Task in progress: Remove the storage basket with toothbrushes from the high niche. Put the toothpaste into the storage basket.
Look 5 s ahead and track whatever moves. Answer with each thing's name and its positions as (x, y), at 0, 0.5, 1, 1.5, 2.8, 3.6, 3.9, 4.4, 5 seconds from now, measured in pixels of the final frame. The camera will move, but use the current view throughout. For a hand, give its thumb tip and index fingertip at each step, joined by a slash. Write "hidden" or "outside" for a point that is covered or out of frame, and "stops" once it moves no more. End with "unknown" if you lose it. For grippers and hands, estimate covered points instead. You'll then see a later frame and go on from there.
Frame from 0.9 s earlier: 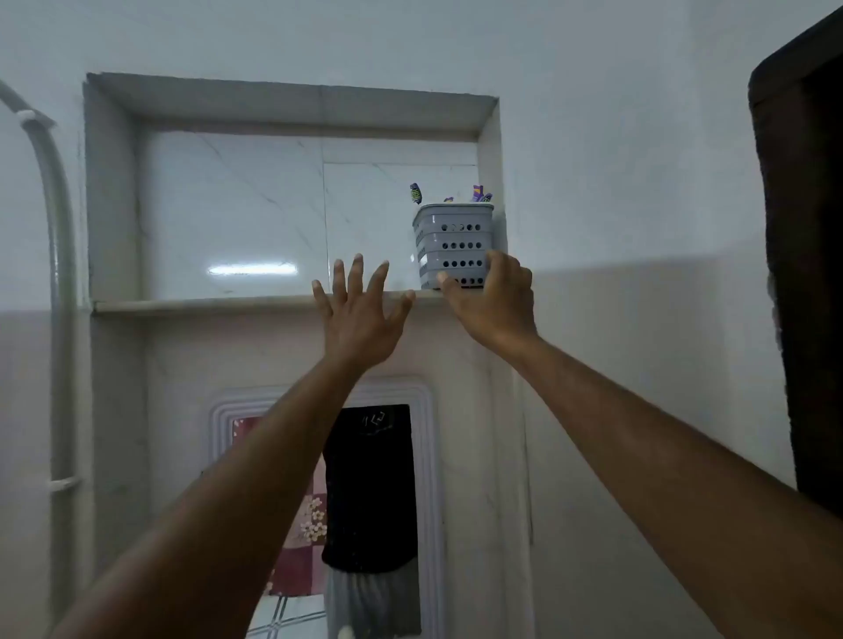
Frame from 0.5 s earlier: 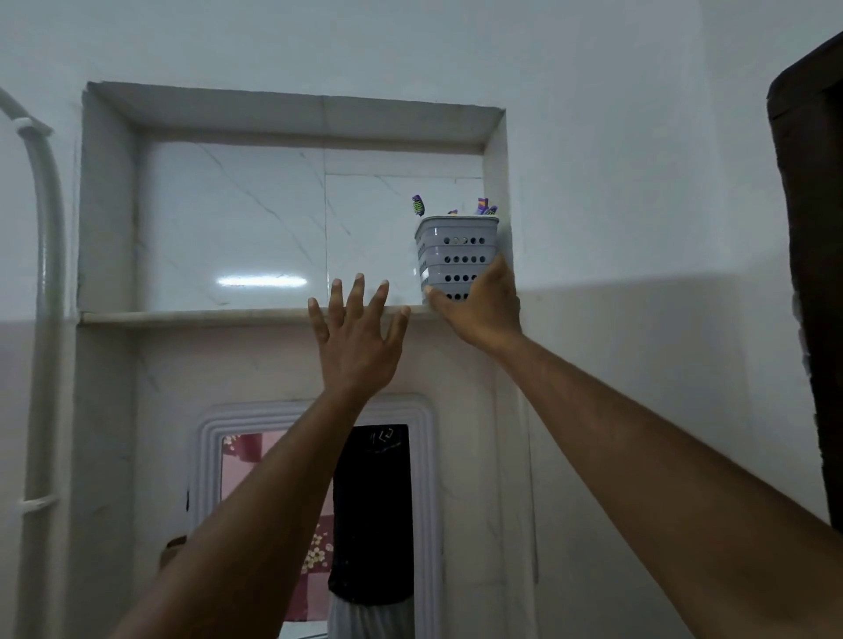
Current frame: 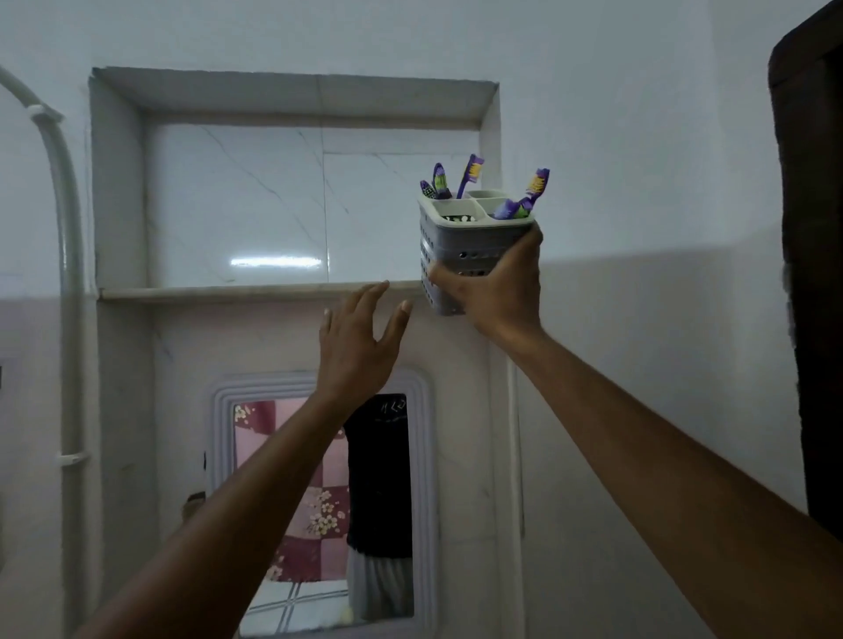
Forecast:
gray perforated basket with toothbrushes: (472, 253) (458, 533) outside outside outside outside outside outside outside
left hand: (403, 304)/(383, 281) (378, 528)/(363, 494) outside outside outside outside outside outside outside
right hand: (427, 264)/(515, 217) (418, 556)/(494, 489) outside outside outside outside outside outside outside

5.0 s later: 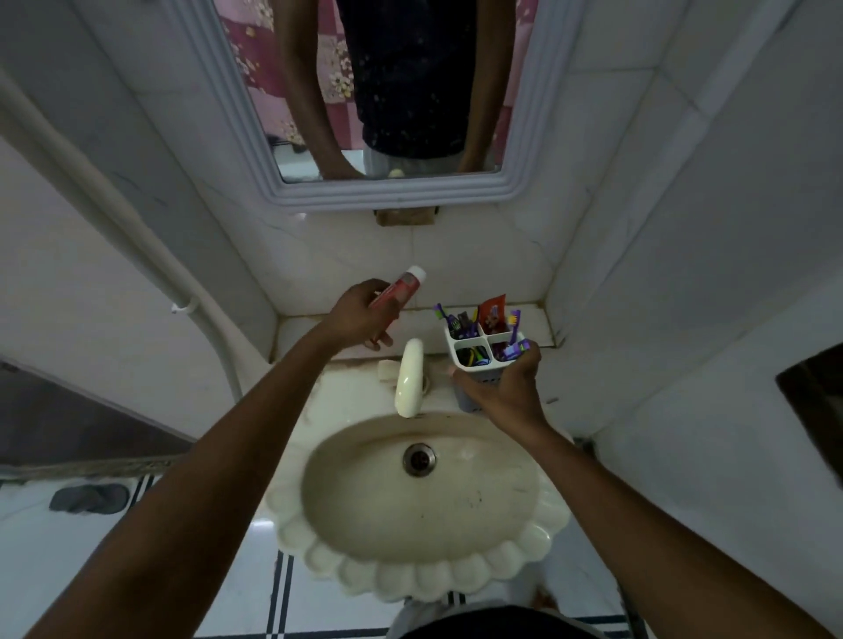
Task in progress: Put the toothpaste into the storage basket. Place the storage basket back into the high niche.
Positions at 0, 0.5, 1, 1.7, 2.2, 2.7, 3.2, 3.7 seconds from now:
gray perforated basket with toothbrushes: (485, 365) (491, 367) (496, 372) (537, 301) outside hidden hidden hidden
red toothpaste tube: (491, 316) (497, 318) (501, 320) (550, 231) hidden hidden hidden hidden
red toothpaste tube with silver end: (396, 291) (479, 345) (500, 362) (555, 282) hidden hidden hidden hidden
left hand: (408, 292)/(398, 295) (453, 335)/(458, 326) (475, 340)/(478, 340) (463, 280)/(436, 251) outside unknown
right hand: (452, 377)/(510, 340) (457, 385)/(513, 344) (462, 388)/(517, 344) (502, 310)/(581, 260) unknown

